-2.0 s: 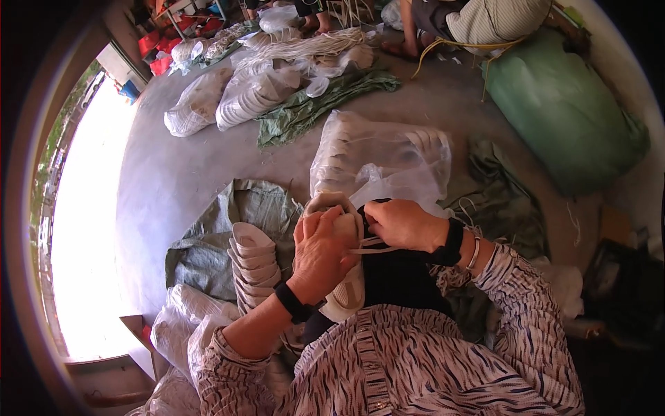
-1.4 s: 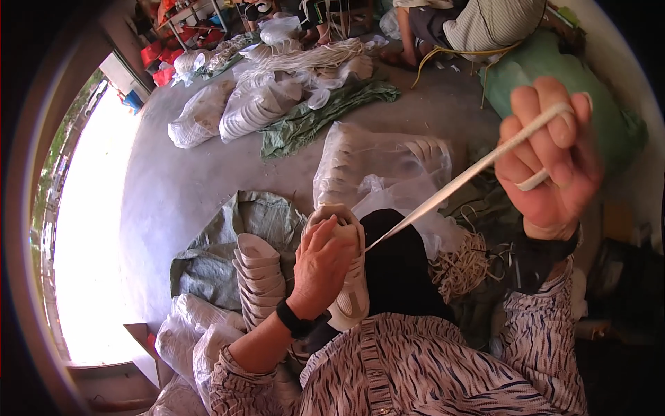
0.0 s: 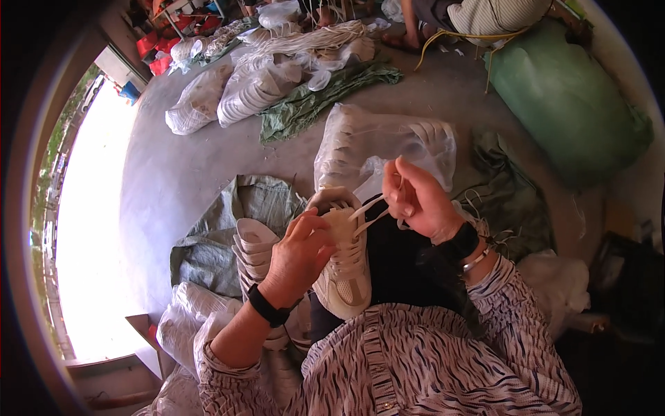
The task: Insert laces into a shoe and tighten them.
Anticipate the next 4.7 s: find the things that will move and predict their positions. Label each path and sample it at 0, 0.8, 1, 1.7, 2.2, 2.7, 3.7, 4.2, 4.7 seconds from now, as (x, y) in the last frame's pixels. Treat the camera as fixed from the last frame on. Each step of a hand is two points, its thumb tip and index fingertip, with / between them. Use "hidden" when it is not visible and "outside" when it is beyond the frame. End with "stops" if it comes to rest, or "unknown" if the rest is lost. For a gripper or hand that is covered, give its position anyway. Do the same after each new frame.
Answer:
flat beige shoelace: (368, 213) (370, 224) (369, 224) (359, 232) (362, 220) (391, 194) (384, 231) (305, 250) (343, 238)
left hand: (329, 251)/(329, 242) (333, 249)/(333, 238) (333, 248)/(331, 234) (336, 246)/(338, 228) (331, 243)/(327, 237) (321, 262)/(314, 258) (192, 200)/(201, 208) (200, 245)/(207, 244) (312, 256)/(319, 258)
right hand: (389, 174)/(384, 186) (369, 254)/(361, 245) (375, 255)/(364, 248) (354, 241)/(356, 236) (357, 246)/(362, 244) (444, 113)/(431, 128) (608, 139)/(601, 132) (373, 249)/(360, 248) (390, 270)/(378, 264)

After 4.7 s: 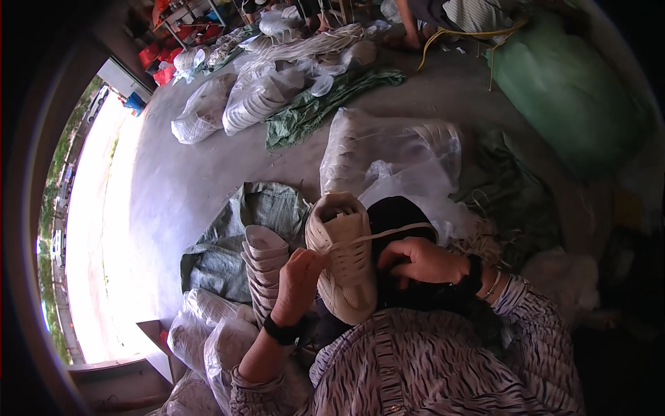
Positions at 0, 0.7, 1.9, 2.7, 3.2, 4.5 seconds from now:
left hand: (318, 260)/(325, 263) (316, 253)/(324, 258) (322, 248)/(322, 251) (330, 248)/(327, 237) (335, 224)/(337, 227) (277, 235)/(295, 247)
right hand: (395, 273)/(383, 267) (389, 258)/(380, 252) (377, 235)/(381, 237) (372, 235)/(370, 231) (354, 210)/(355, 214) (413, 191)/(413, 193)

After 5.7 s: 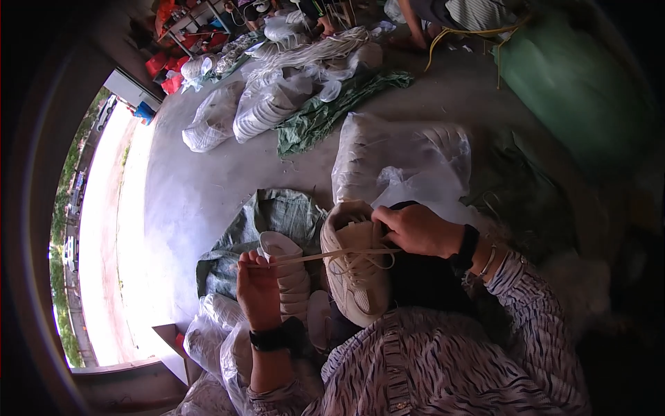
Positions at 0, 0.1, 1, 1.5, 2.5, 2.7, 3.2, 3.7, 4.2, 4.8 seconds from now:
beige sneaker upper: (355, 263) (355, 263) (354, 263) (357, 269) (356, 263) (355, 263) (334, 275) (325, 278) (343, 268) (288, 269)
flat beige shoelace: (338, 254) (339, 253) (360, 250) (349, 258) (369, 243) (367, 251) (333, 271) (319, 278) (336, 295) hidden
left hand: (238, 263)/(245, 258) (235, 263)/(242, 258) (324, 255)/(331, 256) (330, 255)/(334, 262) (328, 244)/(341, 248) (322, 251)/(336, 254) (301, 233)/(314, 222) (285, 243)/(297, 232) (252, 245)/(295, 231) (320, 311)/(319, 303)
right hand: (387, 234)/(383, 226) (384, 234)/(378, 230) (383, 179)/(392, 178) (349, 236)/(348, 234) (404, 185)/(405, 185) (394, 212)/(390, 204) (364, 245)/(343, 227) (327, 207)/(321, 204) (315, 255)/(299, 220) (356, 253)/(328, 230)

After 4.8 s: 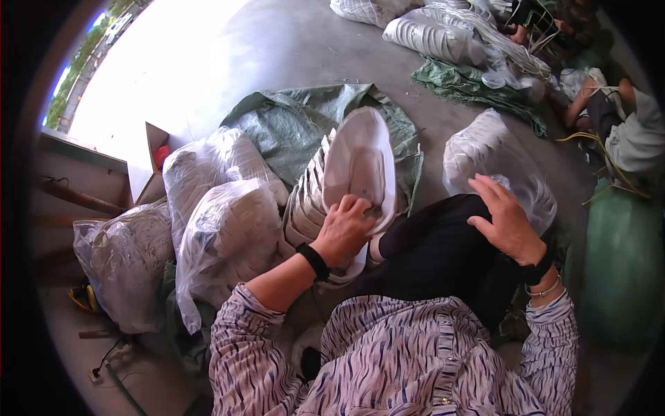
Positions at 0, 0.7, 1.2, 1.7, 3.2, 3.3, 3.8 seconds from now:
beige sneaker upper: (359, 172) (360, 148) stops
clear plastic bag of shoe uppers: (497, 168) (497, 168) (503, 188) (494, 191) (500, 183) (500, 184) (498, 189)
left hand: (368, 235)/(372, 226) (353, 242)/(354, 222) (418, 252)/(425, 186) unknown
right hand: (475, 219)/(475, 182) (501, 284)/(502, 282) (481, 229)/(474, 234) (457, 248)/(456, 249) (486, 200)/(482, 201) (486, 200)/(482, 202) (479, 200)/(476, 201)

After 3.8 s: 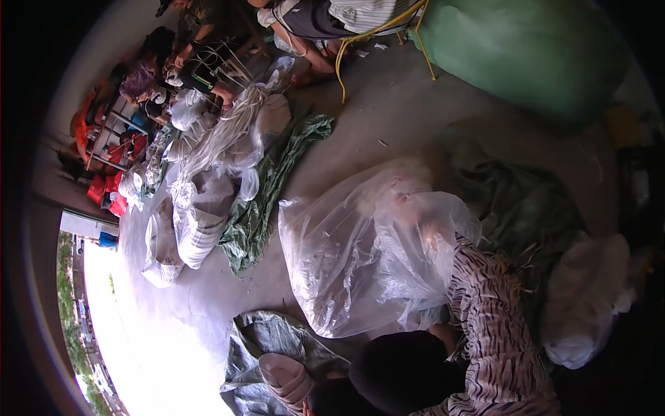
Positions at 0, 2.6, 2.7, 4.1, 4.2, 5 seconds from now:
clear plastic bag of shoe uppers: (366, 250) (361, 276) (340, 292) (345, 281) (343, 282) (354, 269)
right hand: (375, 264)/(376, 261) (423, 258)/(420, 249) (412, 281)/(405, 268) (387, 327)/(389, 305) (389, 329)/(388, 306) (404, 326)/(406, 326)

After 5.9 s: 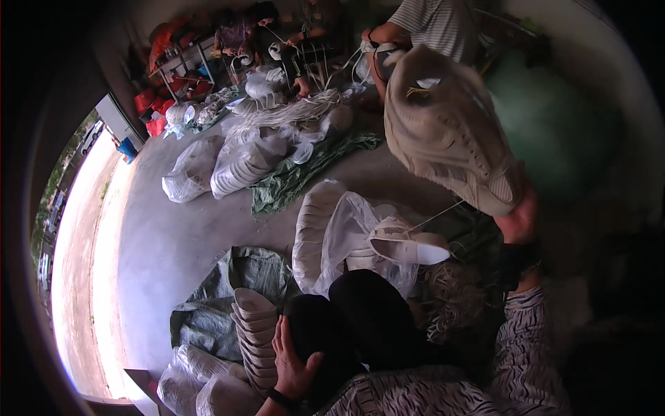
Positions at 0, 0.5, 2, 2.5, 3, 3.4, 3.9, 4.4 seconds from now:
beige sneaker upper: (449, 127) (317, 160) (325, 339) (329, 340) (332, 330) (327, 329) (323, 330) (322, 327)
beige sneaker upper: (407, 243) (414, 270) hidden hidden hidden hidden hidden hidden
bunch of beige shoelaces: hidden hidden hidden hidden hidden (452, 299) (438, 305) (446, 311)
left hand: (323, 355)/(280, 319) (314, 345)/(291, 313) (316, 325)/(297, 297) (323, 330)/(306, 304) (318, 325)/(308, 295) (317, 324)/(303, 299) (312, 326)/(299, 301) (310, 320)/(299, 293)
right hand: (513, 168)/(493, 151) (388, 132)/(361, 130) (330, 301)/(319, 292) (340, 299)/(336, 294) (374, 289)/(363, 280) (478, 286)/(479, 289) (445, 310)/(450, 300) (460, 318)/(466, 321)

